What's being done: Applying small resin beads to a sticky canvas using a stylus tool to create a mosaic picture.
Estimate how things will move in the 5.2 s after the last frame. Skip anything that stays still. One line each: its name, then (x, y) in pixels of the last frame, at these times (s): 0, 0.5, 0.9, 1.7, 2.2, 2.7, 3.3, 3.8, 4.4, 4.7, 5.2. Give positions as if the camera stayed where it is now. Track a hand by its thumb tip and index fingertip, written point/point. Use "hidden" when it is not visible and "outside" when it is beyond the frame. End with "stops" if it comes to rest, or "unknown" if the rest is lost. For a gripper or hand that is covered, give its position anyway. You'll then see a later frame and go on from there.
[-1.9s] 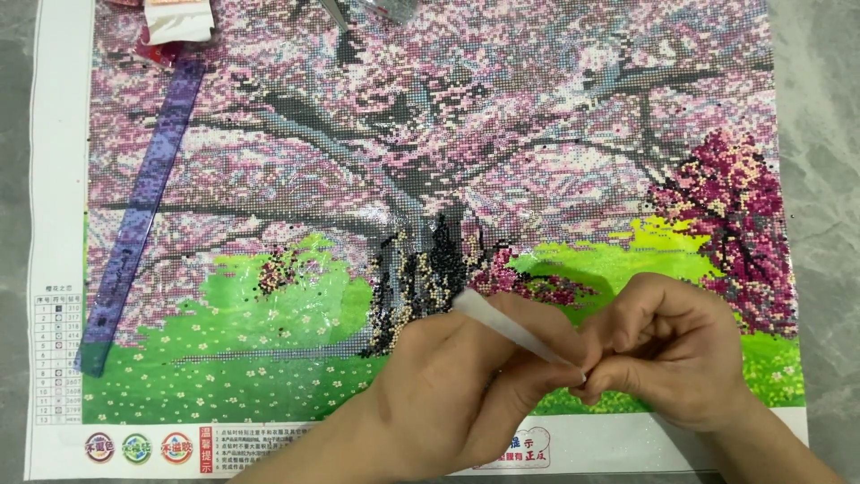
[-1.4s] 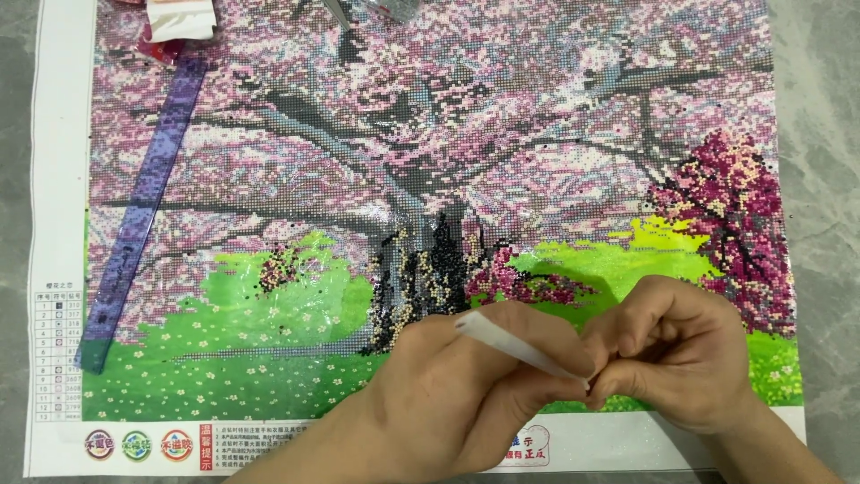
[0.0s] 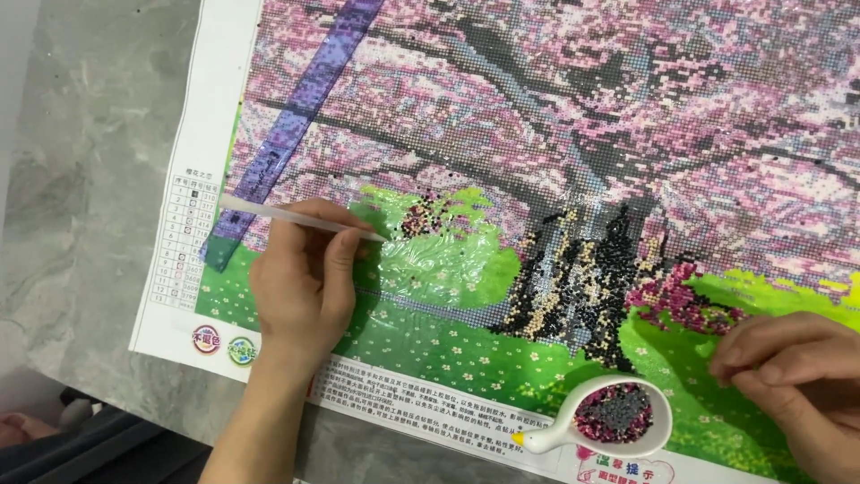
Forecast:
translucent white stylus pen: (304, 219) (319, 223) (322, 222) (319, 221) (319, 221) (320, 225) (408, 226) (411, 225) (398, 220) (443, 230) (703, 193)
left hand: (350, 229)/(347, 220) (361, 233)/(361, 224) (364, 233)/(361, 222) (363, 232)/(360, 222) (363, 232)/(360, 222) (371, 236)/(367, 226) (441, 245)/(443, 233) (443, 243)/(444, 235) (438, 244)/(441, 232) (491, 262)/(492, 250) (713, 243)/(721, 219)
right hand: (747, 374)/(761, 370) (741, 380)/(750, 382) (737, 380)/(747, 383) (736, 383)/(741, 386) (734, 383)/(740, 382) (737, 388)/(741, 384) (730, 389)/(731, 383) (727, 392)/(733, 390) (731, 394)/(736, 389) (722, 397)/(728, 395) (715, 409)/(709, 411)

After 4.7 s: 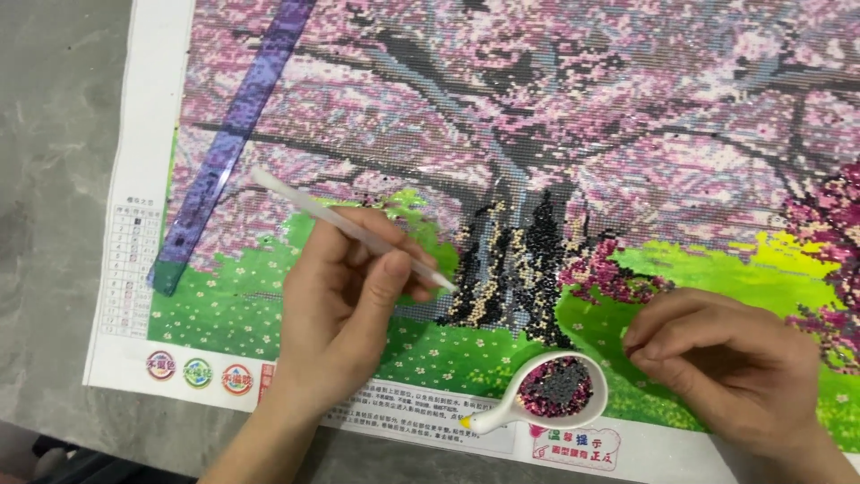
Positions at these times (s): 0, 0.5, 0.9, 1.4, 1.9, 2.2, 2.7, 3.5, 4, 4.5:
translucent white stylus pen: (353, 230) (593, 173) (603, 174) (606, 180) (616, 187) (607, 178) (570, 145) (565, 146) (580, 28) (501, 196)
left hand: (401, 255)/(405, 244) (607, 217)/(611, 195) (605, 212)/(612, 191) (610, 213)/(610, 198) (615, 217)/(617, 200) (612, 211)/(613, 195) (599, 185)/(598, 170) (591, 181)/(593, 172) unknown
right hand: (641, 360)/(646, 357) (630, 371)/(627, 373) (637, 364)/(629, 368) (633, 358)/(626, 363) (634, 358)/(628, 362) (667, 289)/(642, 288) (653, 272)/(605, 238) (653, 283)/(598, 227) (710, 244)/(740, 21) (721, 282)/(798, 75)

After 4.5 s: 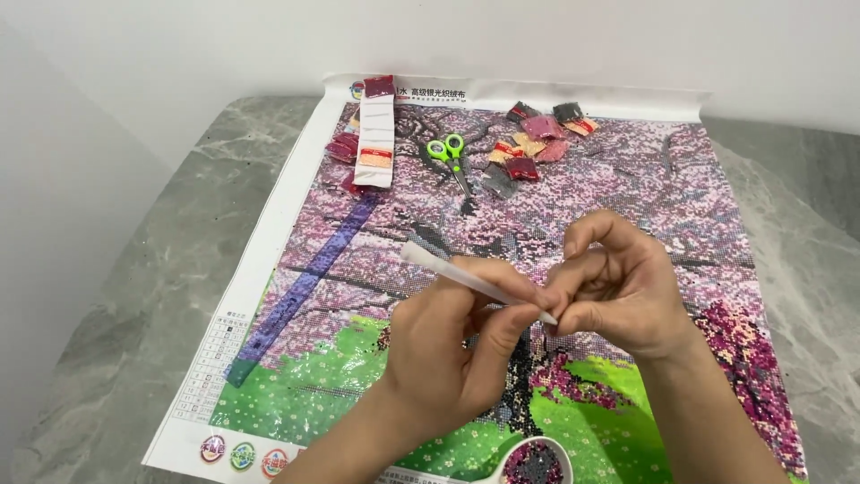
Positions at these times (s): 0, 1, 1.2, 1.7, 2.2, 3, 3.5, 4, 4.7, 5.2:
translucent white stylus pen: (478, 285) (494, 295) (477, 300) (357, 274) (386, 285) stops
left hand: (529, 306)/(532, 294) (535, 329)/(537, 311) (530, 325)/(532, 309) (416, 288)/(423, 284) (400, 297)/(403, 290) stops
right hand: (563, 326)/(566, 257) (565, 330)/(572, 263) (565, 333)/(573, 270) (592, 282)/(601, 245) (559, 312)/(563, 281) (552, 327)/(552, 293) stops

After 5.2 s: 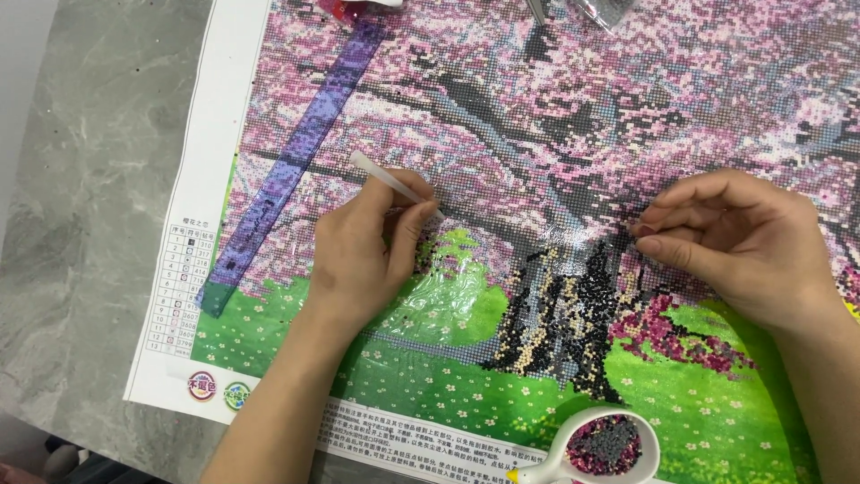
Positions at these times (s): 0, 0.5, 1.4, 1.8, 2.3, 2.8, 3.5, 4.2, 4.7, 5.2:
translucent white stylus pen: (398, 187) (387, 182) (645, 286) (705, 279) (600, 220) (632, 257) (695, 308) (815, 353) (820, 355) (797, 344)
left hand: (427, 207)/(426, 193) (426, 202)/(428, 196) (707, 338)/(696, 323) (728, 308)/(729, 304) (640, 256)/(637, 241) (661, 287)/(661, 278) (741, 349)/(739, 340) (823, 375)/(826, 364) (833, 370)/(826, 360) (825, 365)/(818, 357)
right hand: (647, 258)/(656, 210) (647, 258)/(656, 209) (651, 237)/(652, 202) (648, 237)/(650, 205) (649, 236)/(651, 204) (647, 241)/(653, 204) (856, 332)/outside (817, 401)/(781, 379) (820, 405)/(795, 381) (816, 404)/(780, 378)

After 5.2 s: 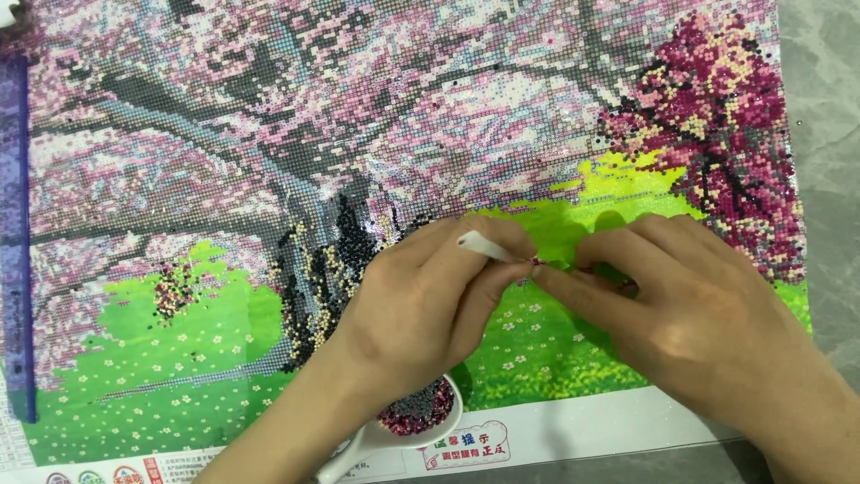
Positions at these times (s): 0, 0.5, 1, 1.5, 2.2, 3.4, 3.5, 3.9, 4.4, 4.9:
translucent white stylus pen: (492, 250) (462, 239) (460, 237) (460, 237) (466, 242) (487, 248) (491, 250) (495, 253) (495, 251) (504, 255)
left hand: (518, 264)/(519, 254) (497, 261)/(504, 249) (492, 260)/(498, 248) (494, 261)/(498, 250) (498, 266)/(503, 250) (515, 268)/(514, 257) (516, 268)/(515, 258) (516, 267)/(518, 255) stops

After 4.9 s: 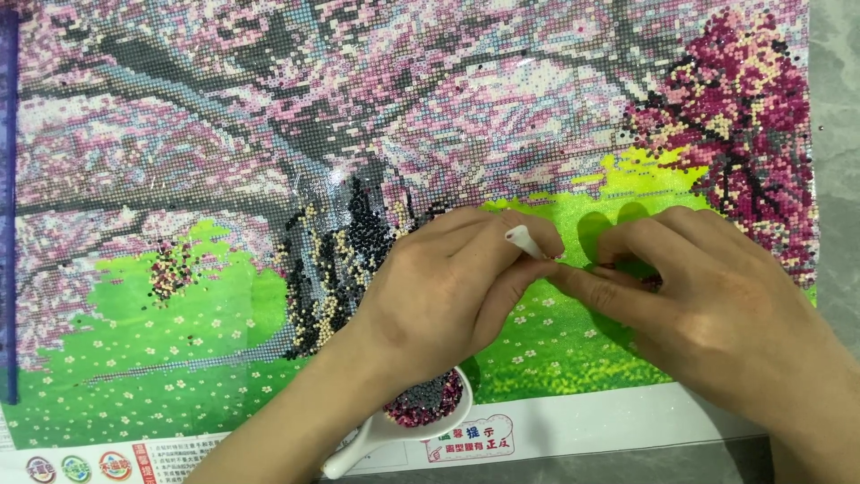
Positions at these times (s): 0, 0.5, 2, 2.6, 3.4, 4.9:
translucent white stylus pen: (528, 246) (526, 244) (533, 234) (517, 223) (536, 223) (539, 332)
left hand: (547, 261)/(546, 245) (545, 261)/(547, 248) (552, 249)/(547, 232) (548, 244)/(543, 228) (553, 244)/(550, 222) (614, 415)/(615, 397)
right hand: (605, 276)/(558, 268) (605, 279)/(554, 268) (629, 261)/(577, 257) (623, 264)/(567, 251) (620, 265)/(561, 249) (642, 413)/(653, 338)

